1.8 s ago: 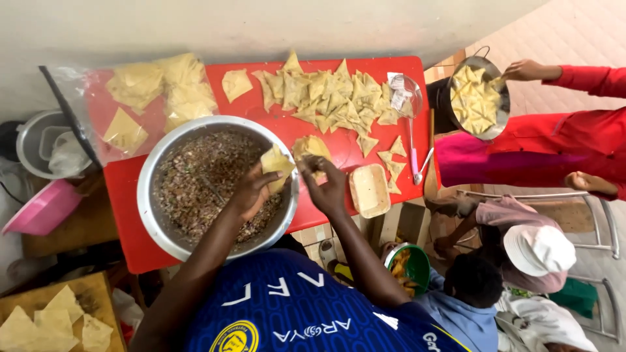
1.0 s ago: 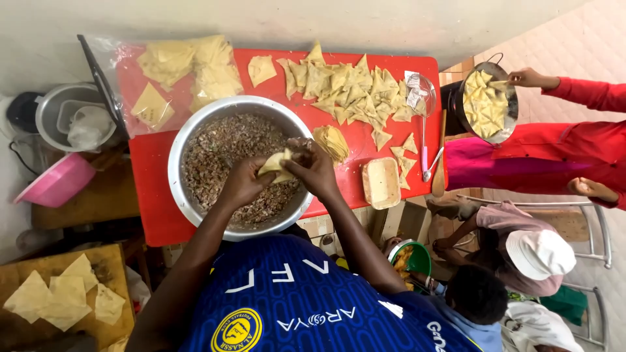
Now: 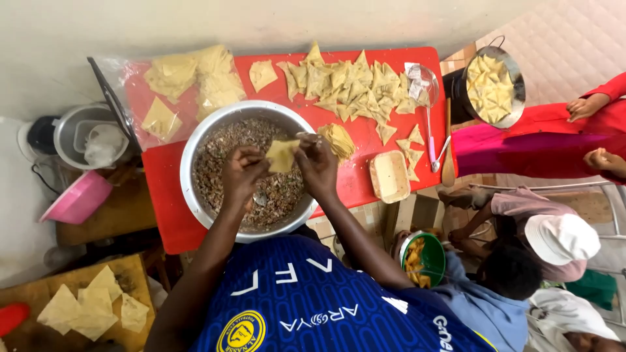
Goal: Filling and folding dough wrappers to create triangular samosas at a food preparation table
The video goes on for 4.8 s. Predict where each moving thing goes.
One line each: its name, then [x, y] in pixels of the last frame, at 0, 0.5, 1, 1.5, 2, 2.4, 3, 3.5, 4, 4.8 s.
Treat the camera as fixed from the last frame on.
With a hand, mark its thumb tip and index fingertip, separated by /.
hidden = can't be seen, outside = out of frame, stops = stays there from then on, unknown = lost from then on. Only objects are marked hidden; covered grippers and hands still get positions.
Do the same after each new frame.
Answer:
yellow samosa dough wrapper: [282, 154] [269, 167] [217, 179] [206, 186] [233, 175] [232, 177] [221, 176] [242, 183] [252, 181] [259, 188]
metal filling spoon: [260, 198] [258, 199] [256, 200] [256, 214] [261, 168] [266, 183] [259, 171] [258, 163] [269, 160] [263, 165]
left hand: [270, 159]/[256, 149] [285, 196]/[277, 145] [236, 203]/[217, 159] [224, 204]/[205, 168] [255, 193]/[244, 157] [242, 199]/[220, 155] [236, 197]/[219, 158] [254, 203]/[243, 162] [264, 196]/[256, 170] [271, 202]/[268, 178]
right hand: [293, 148]/[300, 138] [283, 147]/[280, 139] [256, 178]/[246, 171] [261, 209]/[261, 208] [284, 180]/[279, 174] [276, 176]/[272, 174] [280, 181]/[279, 179] [246, 190]/[259, 157] [266, 172]/[273, 158] [267, 195]/[271, 170]

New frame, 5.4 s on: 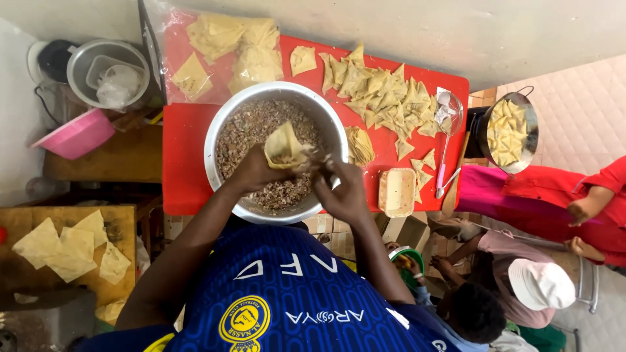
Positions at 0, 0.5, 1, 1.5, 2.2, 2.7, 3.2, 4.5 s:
yellow samosa dough wrapper: [284, 148] [281, 154] [290, 160] [300, 164] [312, 165] [307, 168] [320, 164] [348, 134]
metal filling spoon: [313, 160] [298, 160] hidden hidden hidden hidden hidden hidden
left hand: [298, 177]/[294, 160] [295, 177]/[294, 168] [301, 180]/[300, 175] [315, 187]/[320, 176] [318, 182]/[321, 138] [315, 177]/[322, 155] [317, 137]/[336, 127] [345, 142]/[346, 134]
right hand: [312, 175]/[314, 180] [293, 183]/[291, 157] [299, 172]/[300, 177] [301, 173]/[312, 158] [324, 167]/[332, 147] [309, 178]/[313, 160] [323, 170]/[333, 162] [394, 214]/[403, 204]

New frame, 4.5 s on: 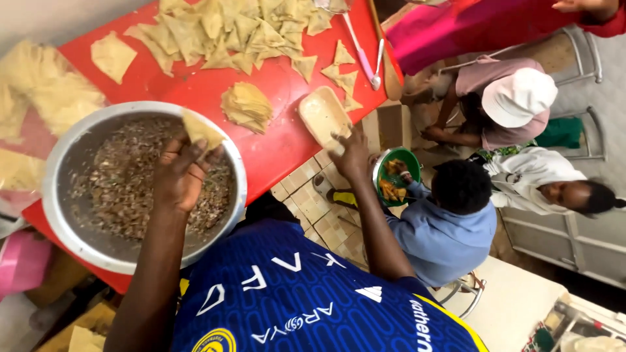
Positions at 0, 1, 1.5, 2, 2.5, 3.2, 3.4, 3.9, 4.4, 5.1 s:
yellow samosa dough wrapper: [201, 128] [250, 157] [206, 153] [213, 154] [272, 131] [279, 58] hidden hidden hidden hidden
rectangular cream paste container: [326, 118] [326, 118] [326, 118] [326, 118] [326, 118] [322, 117] [321, 120] [305, 114] [301, 119] [307, 112]
left hand: [202, 140]/[200, 129] [256, 168]/[244, 138] [214, 155]/[205, 143] [210, 153]/[180, 122] [278, 133]/[255, 133] [283, 66]/[284, 47] [225, 80]/[221, 68] [185, 167]/[186, 159] [174, 191]/[175, 185] [214, 146]/[196, 106]
right hand: [330, 152]/[333, 136] [295, 151]/[300, 128] [203, 188]/[206, 169] [224, 181]/[239, 135] [277, 144]/[288, 113] [334, 118]/[343, 109] [342, 121]/[346, 120] [279, 113]/[274, 103] [264, 105]/[259, 88] [234, 107]/[230, 90]

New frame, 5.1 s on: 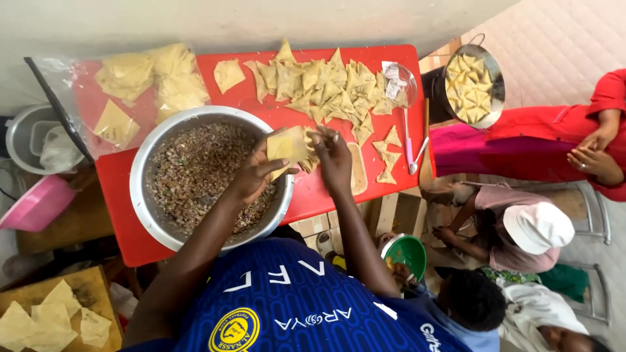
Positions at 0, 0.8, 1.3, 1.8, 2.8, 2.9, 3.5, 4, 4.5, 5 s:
yellow samosa dough wrapper: [289, 148] [232, 177] [174, 200] [149, 209] [204, 202] [209, 209] [214, 188] [229, 193] [272, 184] [280, 162]
metal filling spoon: hidden hidden hidden [221, 206] [241, 185] [248, 177] [234, 191] hidden hidden hidden
left hand: [290, 160]/[287, 128] [234, 190]/[229, 156] [195, 228]/[177, 186] [173, 235]/[150, 193] [211, 227]/[201, 189] [220, 230]/[214, 195] [238, 208]/[228, 190] [245, 204]/[247, 197] [271, 175]/[287, 155] [281, 163]/[280, 152]
right hand: [316, 139]/[317, 126] [243, 168]/[247, 161] [225, 196]/[224, 192] [227, 213]/[232, 210] [234, 201]/[242, 188] [217, 211]/[233, 178] [234, 222]/[219, 193] [228, 200]/[237, 195] [280, 190]/[287, 177] [347, 191]/[341, 174]

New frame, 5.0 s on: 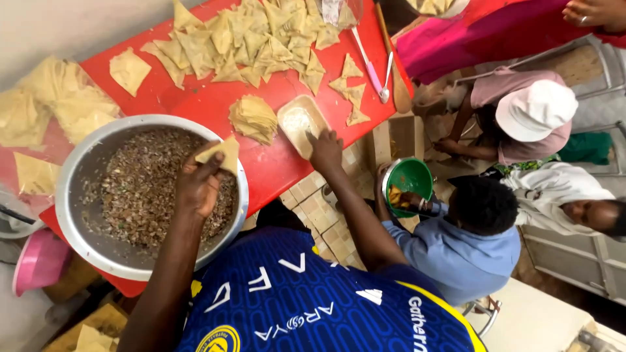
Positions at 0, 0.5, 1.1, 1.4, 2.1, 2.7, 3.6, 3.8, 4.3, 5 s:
yellow samosa dough wrapper: [222, 154] [215, 160] [198, 183] [192, 174] [260, 116] [297, 85] hidden hidden hidden hidden
yellow samosa dough wrapper: hidden hidden hidden hidden hidden hidden hidden hidden [256, 114] [218, 98]
rectangular cream paste container: [303, 125] [303, 125] [303, 125] [303, 125] [303, 125] [310, 132] [303, 136] [303, 135] [305, 140] [297, 142]
left hand: [221, 156]/[217, 144] [212, 164]/[211, 147] [214, 188]/[201, 165] [173, 166]/[167, 147] [333, 81]/[332, 75] [226, 89]/[223, 80] [220, 182]/[223, 172] [234, 185]/[237, 174] [289, 158]/[282, 138] [239, 128]/[225, 104]
right hand: [318, 150]/[307, 134] [321, 140]/[316, 133] [179, 232]/[172, 200] [192, 205]/[200, 172] [327, 154]/[329, 140] [269, 118]/[268, 105] [270, 110]/[262, 95] [272, 106]/[266, 95] [274, 112]/[266, 99] [233, 111]/[228, 104]

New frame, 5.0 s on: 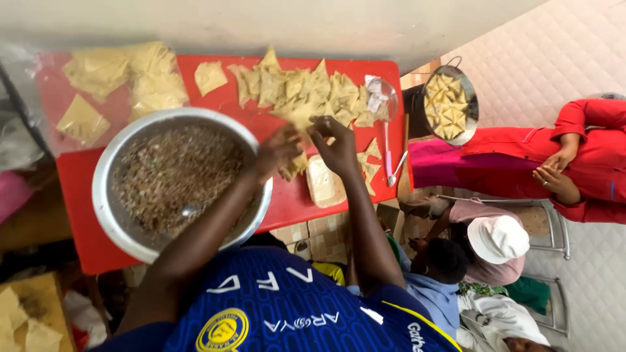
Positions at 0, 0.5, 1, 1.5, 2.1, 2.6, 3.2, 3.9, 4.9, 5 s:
yellow samosa dough wrapper: [299, 118] [246, 153] [196, 181] [125, 187] [147, 196] [168, 187] [121, 199] [154, 193] [139, 197] [148, 195]
metal filling spoon: [192, 210] hidden hidden hidden hidden hidden [197, 206] [183, 192] [201, 182] [182, 190]
left hand: [301, 147]/[295, 125] [231, 152]/[235, 146] [201, 195]/[191, 161] [159, 227]/[139, 188] [181, 214]/[169, 179] [187, 215]/[162, 159] [140, 221]/[123, 170] [170, 222]/[158, 168] [156, 222]/[143, 171] [161, 220]/[156, 172]
right hand: [309, 131]/[310, 124] [249, 156]/[255, 139] [198, 168]/[202, 163] [220, 197]/[219, 198] [147, 184]/[159, 177] [152, 139]/[155, 125] [209, 205]/[208, 197] [200, 199]/[193, 198] [209, 199]/[212, 191] [197, 198]/[198, 191]

